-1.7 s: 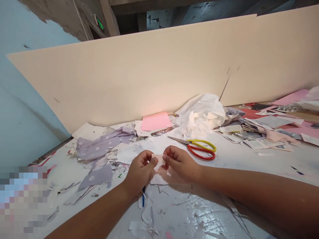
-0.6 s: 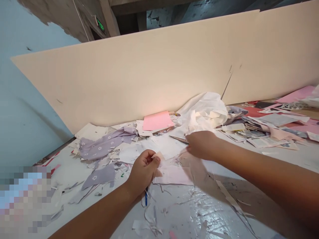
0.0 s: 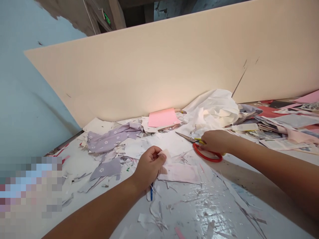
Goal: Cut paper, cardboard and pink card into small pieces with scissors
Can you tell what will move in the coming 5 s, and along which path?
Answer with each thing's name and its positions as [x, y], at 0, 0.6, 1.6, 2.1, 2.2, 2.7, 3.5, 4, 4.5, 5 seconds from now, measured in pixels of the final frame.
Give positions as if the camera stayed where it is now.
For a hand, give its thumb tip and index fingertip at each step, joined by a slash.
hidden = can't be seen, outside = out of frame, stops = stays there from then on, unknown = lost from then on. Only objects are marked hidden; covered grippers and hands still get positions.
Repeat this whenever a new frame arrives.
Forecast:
scissors with red and yellow handles: [198, 144] [197, 122] [192, 142] [185, 151] stops
small pale pink paper piece: [163, 155] [160, 152] [157, 148] stops
left hand: [166, 154]/[163, 157] [164, 152]/[161, 156] [160, 146]/[158, 147] [159, 145]/[157, 147] [159, 145]/[158, 146] [159, 146]/[157, 146] [160, 146]/[159, 148] [160, 146]/[159, 148] [159, 145]/[158, 147] [159, 145]/[156, 147]
right hand: [200, 148]/[210, 147] [192, 130]/[191, 126] [182, 156]/[190, 149] [180, 163]/[184, 152] [181, 161]/[185, 152] [182, 161]/[185, 153] [181, 161]/[184, 154] [183, 158]/[186, 155] [183, 159]/[188, 157] [182, 159]/[189, 158]

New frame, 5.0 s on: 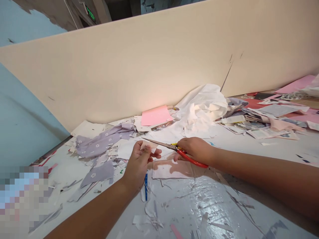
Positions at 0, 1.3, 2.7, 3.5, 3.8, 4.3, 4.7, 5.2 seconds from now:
right hand: [175, 156]/[182, 154] [172, 160]/[179, 154] [174, 157]/[181, 155] [173, 158]/[177, 148] [171, 164]/[180, 155] [173, 163]/[183, 156] stops

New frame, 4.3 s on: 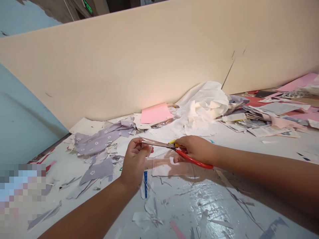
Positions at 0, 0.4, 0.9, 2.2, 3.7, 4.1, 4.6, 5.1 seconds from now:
scissors with red and yellow handles: [176, 148] [176, 148] [176, 148] [177, 149] [176, 149] [176, 149] [176, 149] [179, 136]
right hand: [173, 160]/[183, 154] [173, 160]/[184, 154] [173, 159]/[184, 155] [172, 158]/[184, 156] [175, 158]/[181, 155] [176, 157]/[181, 156] [174, 154]/[182, 155] [173, 146]/[181, 147]

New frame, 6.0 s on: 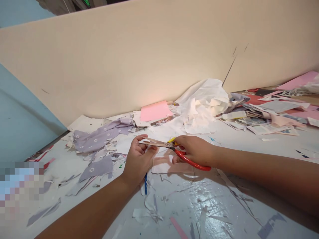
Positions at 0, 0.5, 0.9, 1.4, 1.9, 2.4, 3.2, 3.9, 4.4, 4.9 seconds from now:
scissors with red and yellow handles: [175, 148] [176, 148] [177, 147] [175, 147] [175, 147] [176, 147] [176, 148] [177, 138] [175, 140] [176, 141]
left hand: [157, 144]/[147, 137] [156, 144]/[147, 139] [155, 144]/[147, 139] [156, 145]/[145, 138] [157, 144]/[146, 137] [157, 145]/[146, 137] [156, 144]/[147, 137] [155, 145]/[148, 139] [153, 142]/[154, 144] [161, 147]/[157, 144]
right hand: [172, 160]/[179, 151] [176, 155]/[182, 152] [174, 155]/[183, 153] [172, 164]/[175, 149] [171, 161]/[178, 150] [172, 159]/[179, 151] [173, 157]/[183, 153] [173, 145]/[184, 144] [180, 146]/[183, 145] [178, 141]/[182, 141]

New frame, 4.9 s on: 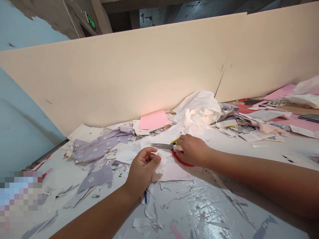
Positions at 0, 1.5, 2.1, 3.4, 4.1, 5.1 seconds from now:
scissors with red and yellow handles: [174, 149] [184, 152] stops
small pale pink paper piece: [155, 155] [166, 159] [167, 165] hidden [166, 164] hidden
small white glue bottle: hidden hidden hidden [229, 100] [226, 90] [226, 89]
crumpled white tissue paper: [195, 121] [195, 121] [195, 121] [195, 121] [195, 121] [210, 116]
left hand: [160, 155]/[157, 151] [163, 158]/[157, 152] [165, 163]/[163, 162] unknown
right hand: [176, 149]/[180, 148] [167, 162]/[167, 157] [175, 166]/[174, 167] [232, 95]/[236, 90] [222, 87]/[222, 88] [236, 72]/[230, 79]

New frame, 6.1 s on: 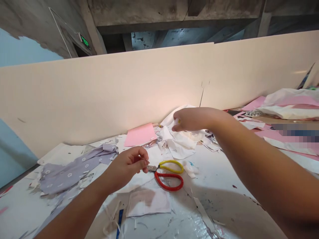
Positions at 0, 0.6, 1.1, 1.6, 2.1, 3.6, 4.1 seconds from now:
small white glue bottle: [177, 123] [145, 131] [141, 136] [143, 138] [139, 146] stops
left hand: [147, 160]/[147, 162] [127, 139]/[134, 137] [129, 149]/[143, 149] [125, 151]/[145, 149] [126, 153]/[145, 147] [127, 153]/[143, 146] [127, 152]/[143, 147]
right hand: [173, 132]/[180, 127] [143, 146]/[141, 137] [135, 148]/[143, 141] [137, 108]/[143, 123] [134, 121]/[142, 131] [130, 128]/[139, 135] [129, 128]/[139, 134]

